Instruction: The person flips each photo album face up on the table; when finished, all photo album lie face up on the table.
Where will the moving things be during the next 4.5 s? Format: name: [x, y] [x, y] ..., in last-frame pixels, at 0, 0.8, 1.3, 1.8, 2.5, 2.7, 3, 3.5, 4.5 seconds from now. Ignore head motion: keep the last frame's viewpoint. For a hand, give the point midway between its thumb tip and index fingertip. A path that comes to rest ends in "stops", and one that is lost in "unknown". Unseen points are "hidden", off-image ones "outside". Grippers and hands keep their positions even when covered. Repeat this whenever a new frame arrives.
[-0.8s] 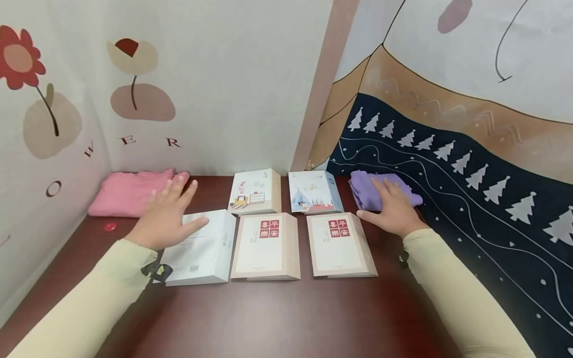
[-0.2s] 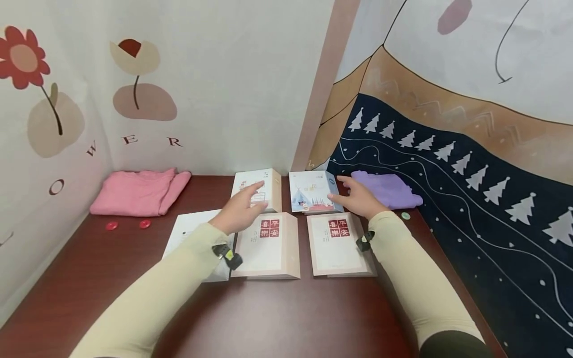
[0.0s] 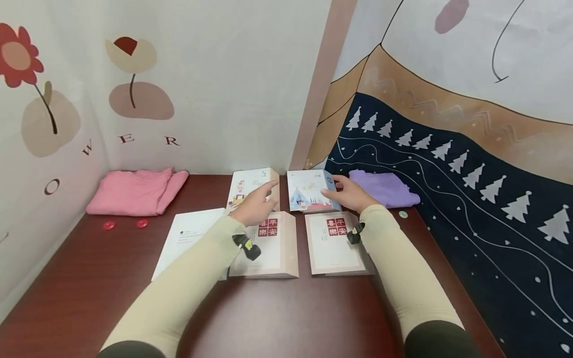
left hand: [271, 189] [289, 194] [290, 196] [290, 196] [288, 191] [284, 190] [283, 190] [282, 190] [293, 184]

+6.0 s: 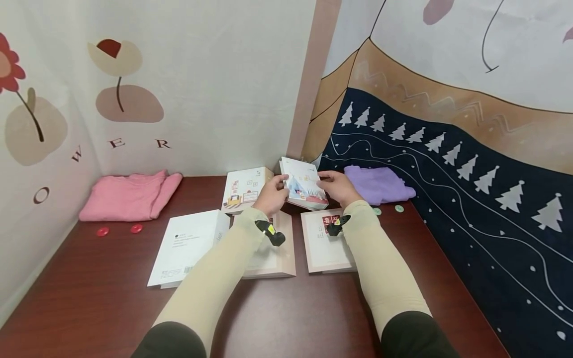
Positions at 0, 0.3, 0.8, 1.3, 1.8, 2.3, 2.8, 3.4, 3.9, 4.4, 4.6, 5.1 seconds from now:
left hand: [281, 181] [280, 180] [281, 176] [279, 170] [283, 174] [285, 183] [283, 186] [280, 189] [278, 187] [263, 179] [248, 177] [219, 182]
right hand: [309, 178] [302, 179] [295, 178] [292, 174] [290, 171] [293, 180] [308, 183] [317, 189] [313, 188] [303, 182] [291, 180] [257, 188]

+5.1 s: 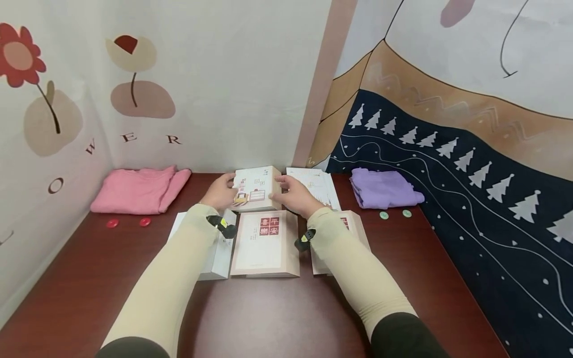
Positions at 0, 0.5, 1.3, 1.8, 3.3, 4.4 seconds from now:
right hand: [265, 187] [256, 190] [255, 191] [258, 192] [257, 193] [252, 190]

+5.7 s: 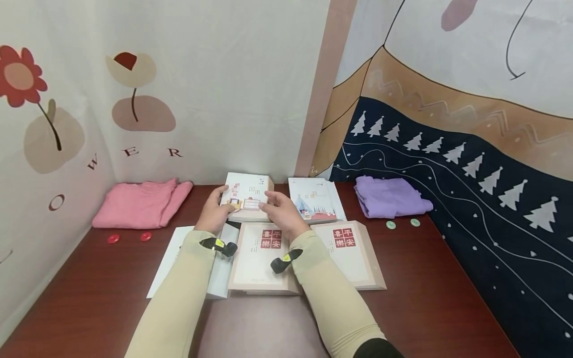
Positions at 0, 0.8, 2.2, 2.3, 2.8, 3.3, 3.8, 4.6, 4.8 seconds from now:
white photo album with yellow and red illustration: [246, 196] [245, 193] [251, 188] [252, 188] [255, 192] [258, 193] [260, 193] [254, 197] [253, 197]
left hand: [221, 195] [217, 189] [230, 190] [232, 191] [235, 194] [235, 197] [235, 198] [225, 193] [222, 193]
right hand: [253, 198] [250, 199] [245, 198] [245, 199] [248, 195] [258, 190] [265, 194] stops

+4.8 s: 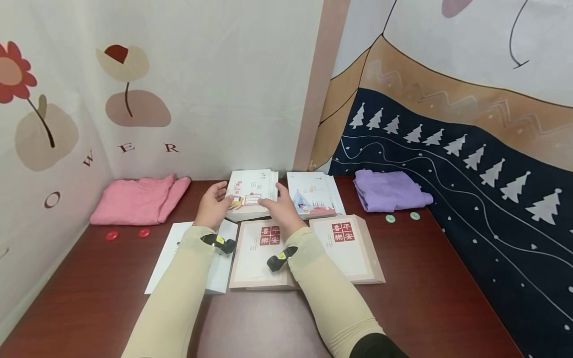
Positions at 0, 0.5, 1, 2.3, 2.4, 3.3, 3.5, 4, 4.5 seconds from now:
left hand: [220, 189] [219, 188] [211, 188] [159, 222] [157, 223] [163, 229] stops
right hand: [261, 190] [268, 185] [260, 179] [207, 231] [204, 234] [202, 241] stops

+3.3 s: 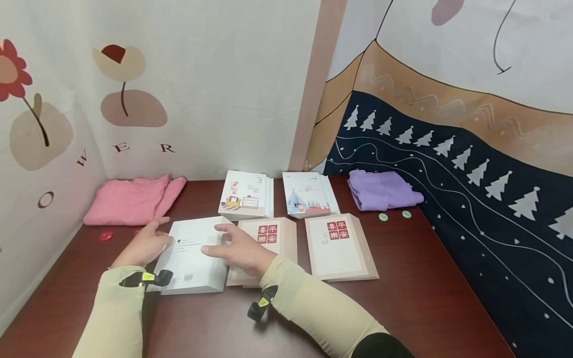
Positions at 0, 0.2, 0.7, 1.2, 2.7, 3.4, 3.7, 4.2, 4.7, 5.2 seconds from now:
white photo album with small text and barcode: [192, 255] [193, 255] [192, 254] [191, 254] [191, 248] [191, 243] [191, 242] [194, 241] [197, 239] [201, 240]
left hand: [159, 228] [157, 229] [157, 231] [159, 227] [160, 222] [161, 222] [163, 222] [163, 221] [172, 216] [179, 217]

